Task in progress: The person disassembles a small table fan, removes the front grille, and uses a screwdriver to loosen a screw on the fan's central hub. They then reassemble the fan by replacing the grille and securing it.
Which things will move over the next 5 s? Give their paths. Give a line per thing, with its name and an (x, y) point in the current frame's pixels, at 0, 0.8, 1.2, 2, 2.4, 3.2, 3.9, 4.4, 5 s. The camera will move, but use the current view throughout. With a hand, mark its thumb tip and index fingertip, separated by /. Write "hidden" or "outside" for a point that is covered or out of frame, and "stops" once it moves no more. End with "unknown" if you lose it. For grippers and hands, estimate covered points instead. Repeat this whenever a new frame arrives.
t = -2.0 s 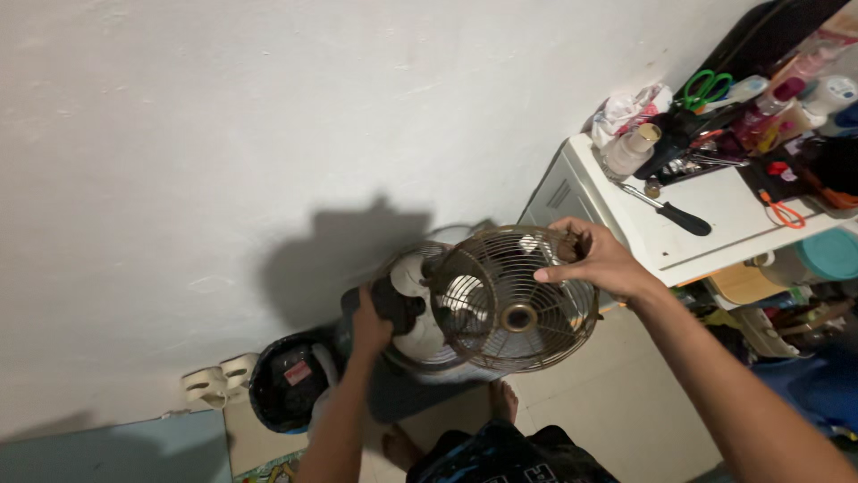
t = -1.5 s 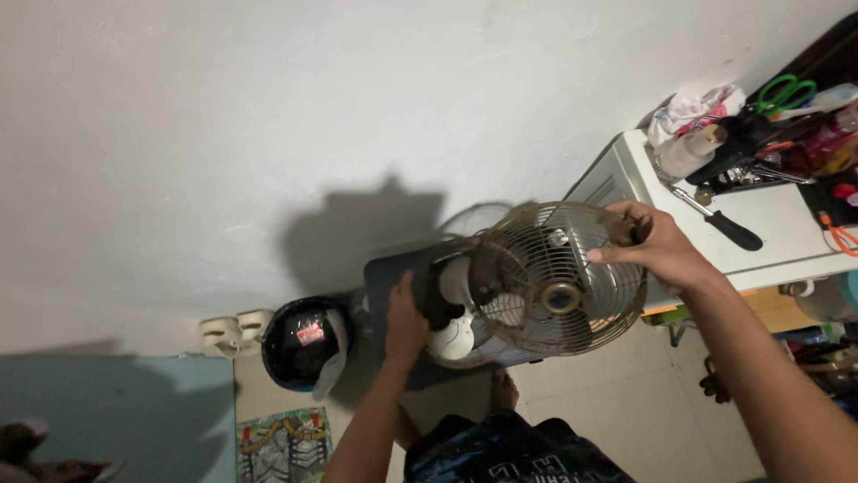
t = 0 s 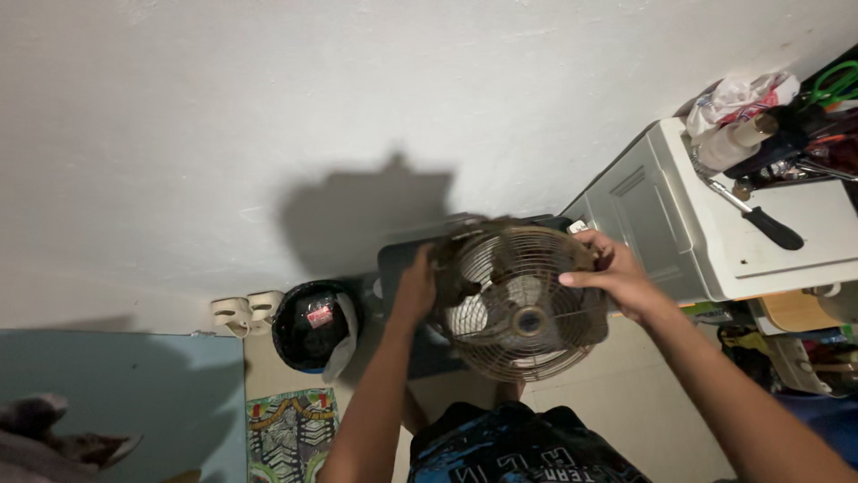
round wire front grille with rim ring: (523, 306) (550, 301) (545, 296) (536, 305) (507, 319) (482, 321) (484, 311) (482, 304) (478, 303)
small table fan with white blades: (480, 288) (462, 278) (476, 276) (488, 284) (472, 290) stops
left hand: (431, 269)/(429, 249) (410, 268)/(405, 262) (415, 280)/(409, 268) (424, 292)/(416, 271) (413, 270)/(425, 263) (450, 262)/(449, 258) (446, 266)/(445, 266) (436, 285)/(440, 267) (428, 276)/(438, 267)
right hand: (564, 281)/(566, 246) (593, 278)/(598, 245) (585, 271)/(586, 236) (577, 277)/(569, 240) (543, 295)/(533, 258) (518, 300)/(516, 257) (510, 297)/(508, 255) (507, 292)/(504, 252) (501, 296)/(496, 252)

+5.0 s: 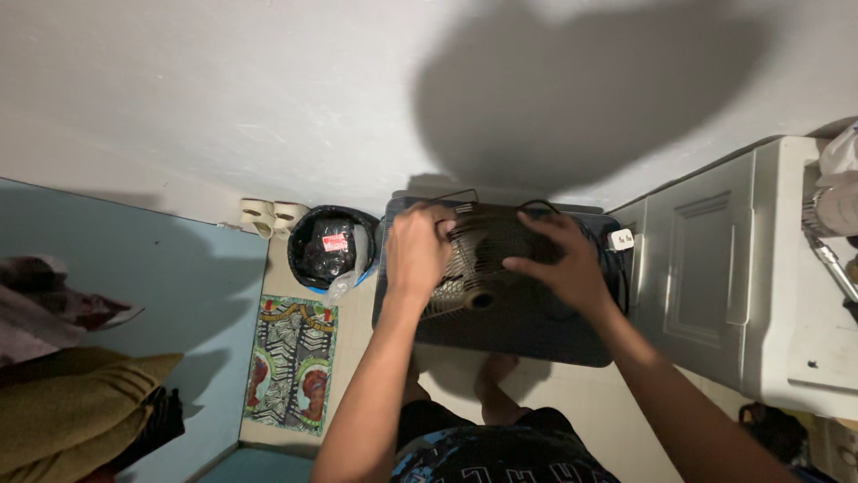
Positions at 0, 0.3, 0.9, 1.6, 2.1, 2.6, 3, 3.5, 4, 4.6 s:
left hand: (437, 225)/(451, 219) (452, 217)/(460, 215) (447, 215)/(452, 211) (447, 227)/(456, 206) (399, 264)/(395, 242) (399, 256)/(394, 247) (397, 254)/(396, 246) (400, 262)/(400, 257) (397, 260)/(401, 250) (429, 245)/(426, 228)
right hand: (510, 268)/(521, 218) (510, 267)/(526, 219) (509, 263)/(527, 216) (518, 259)/(533, 217) (517, 261)/(531, 217) (514, 261)/(533, 215) (511, 262)/(533, 218) (513, 257)/(538, 210) (514, 258)/(535, 216) (520, 267)/(554, 211)

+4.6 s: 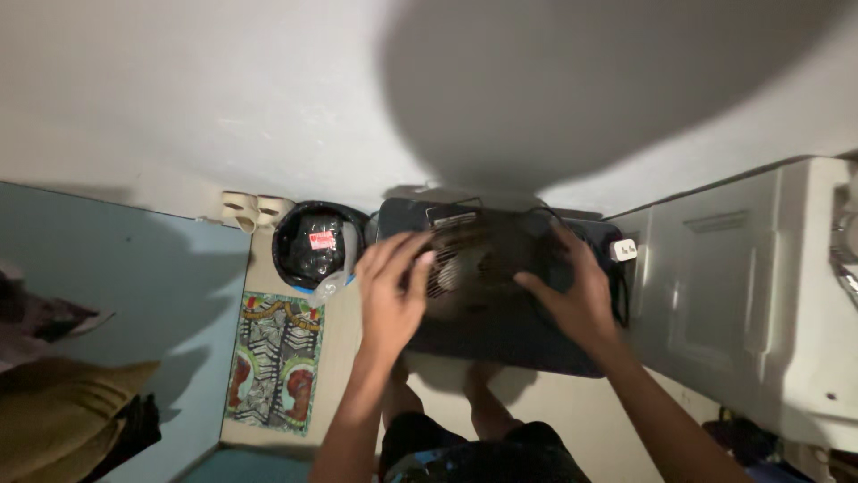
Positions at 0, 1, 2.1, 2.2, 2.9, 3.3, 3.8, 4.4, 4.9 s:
left hand: (427, 259)/(424, 239) (436, 242)/(467, 227) (400, 268)/(390, 247) (399, 261)/(392, 240) (386, 269)/(387, 258) (448, 295)/(387, 258) (447, 292)/(386, 255) stops
right hand: (520, 280)/(558, 222) (523, 281)/(534, 227) (522, 265)/(542, 217) (516, 265)/(550, 215) (512, 264)/(543, 218) (514, 262)/(559, 207) (513, 261)/(541, 211) (511, 257)/(525, 219) (514, 257)/(528, 220)

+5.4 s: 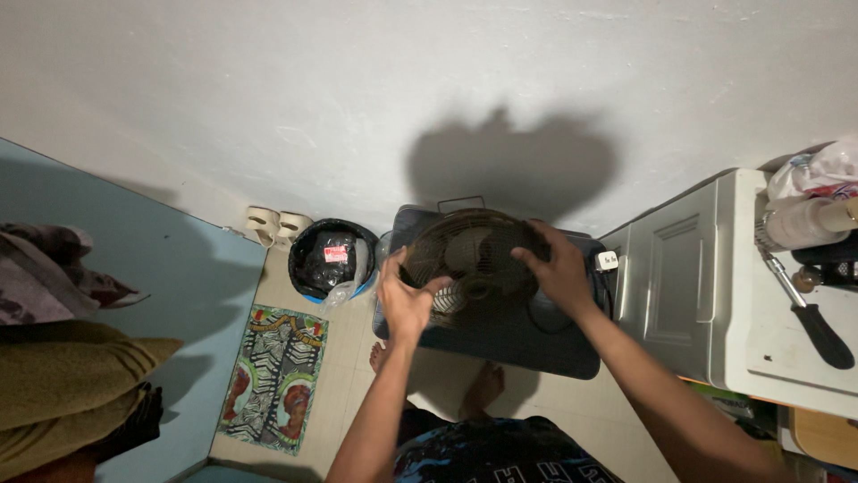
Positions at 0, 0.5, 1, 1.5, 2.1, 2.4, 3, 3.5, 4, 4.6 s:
small table fan with white blades: (475, 259) (475, 259) (473, 258) (470, 263) (471, 258) (470, 265) (463, 268) (478, 268) (487, 274) (479, 267)
left hand: (449, 278)/(402, 253) (448, 280)/(401, 247) (436, 278)/(399, 243) (428, 260)/(400, 241) (432, 235)/(413, 237) (421, 270)/(391, 252) (428, 282)/(407, 249) (467, 293)/(465, 239) (461, 277)/(438, 218) (439, 249)/(424, 224)
right hand: (516, 252)/(522, 230) (513, 252)/(530, 221) (519, 250)/(528, 222) (509, 226)/(520, 205) (509, 206)/(517, 198) (553, 256)/(556, 260) (522, 322)/(518, 320) (509, 344)/(504, 344) (525, 346)/(513, 344) (530, 326)/(524, 322)

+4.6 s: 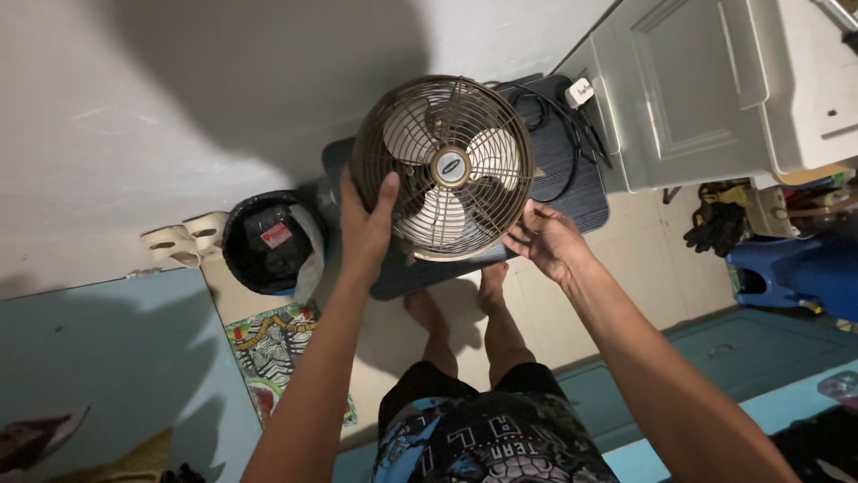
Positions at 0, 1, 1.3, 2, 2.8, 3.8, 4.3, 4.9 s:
black-handled screwdriver: (841, 13) (841, 13) (841, 13) (841, 13) (841, 13) outside (818, 6) outside
left hand: (392, 176)/(358, 159) (381, 178)/(337, 157) (381, 177)/(334, 154) (378, 189)/(339, 168) (532, 120)/(494, 135) (802, 88)/(795, 80) (787, 101)/(777, 101) (725, 12)/outside
right hand: (525, 203)/(517, 202) (519, 198)/(513, 201) (521, 195)/(512, 201) (515, 197)/(507, 202) (706, 91)/(708, 131) (816, 34)/outside (782, 34)/outside (813, 24)/(789, 25)

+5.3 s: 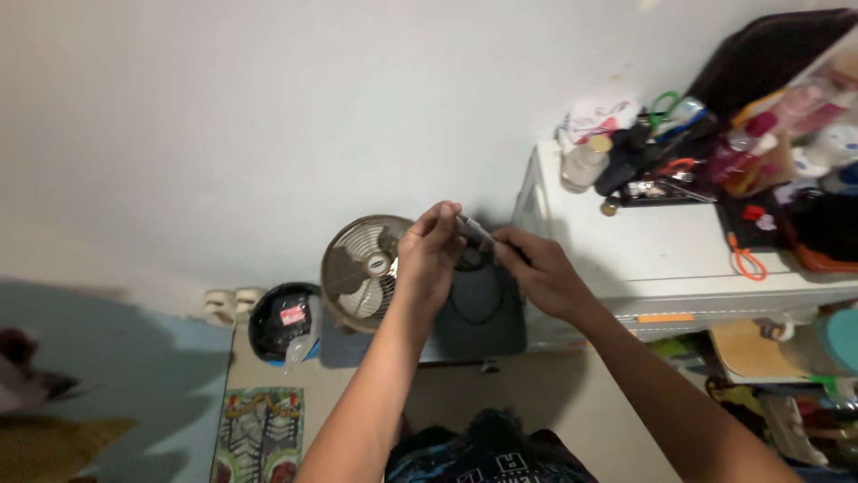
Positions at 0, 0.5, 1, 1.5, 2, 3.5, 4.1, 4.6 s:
round wire front grille with rim ring: (373, 267) (373, 267) (373, 267) (373, 267) (373, 267) (374, 284) stops
small table fan with white blades: (373, 274) (373, 274) (373, 274) (373, 274) (373, 274) (374, 288) stops
black-handled screwdriver: (496, 243) (442, 251) (428, 343) (446, 366) (445, 350) (438, 333) (428, 340) (427, 339)
small dark screw: hidden (407, 234) (417, 322) (445, 354) (441, 344) hidden hidden hidden
left hand: (444, 211)/(452, 207) (397, 232)/(404, 227) (408, 319)/(416, 319) (438, 353)/(443, 352) (433, 358)/(435, 347) (421, 355)/(437, 348) (440, 354)/(443, 354) (436, 351)/(437, 350)
right hand: (498, 249)/(491, 249) (443, 260)/(439, 249) (428, 346)/(427, 339) (450, 372)/(448, 367) (451, 361)/(449, 354) (450, 354)/(451, 348) (436, 354)/(447, 352) (432, 356)/(444, 344)

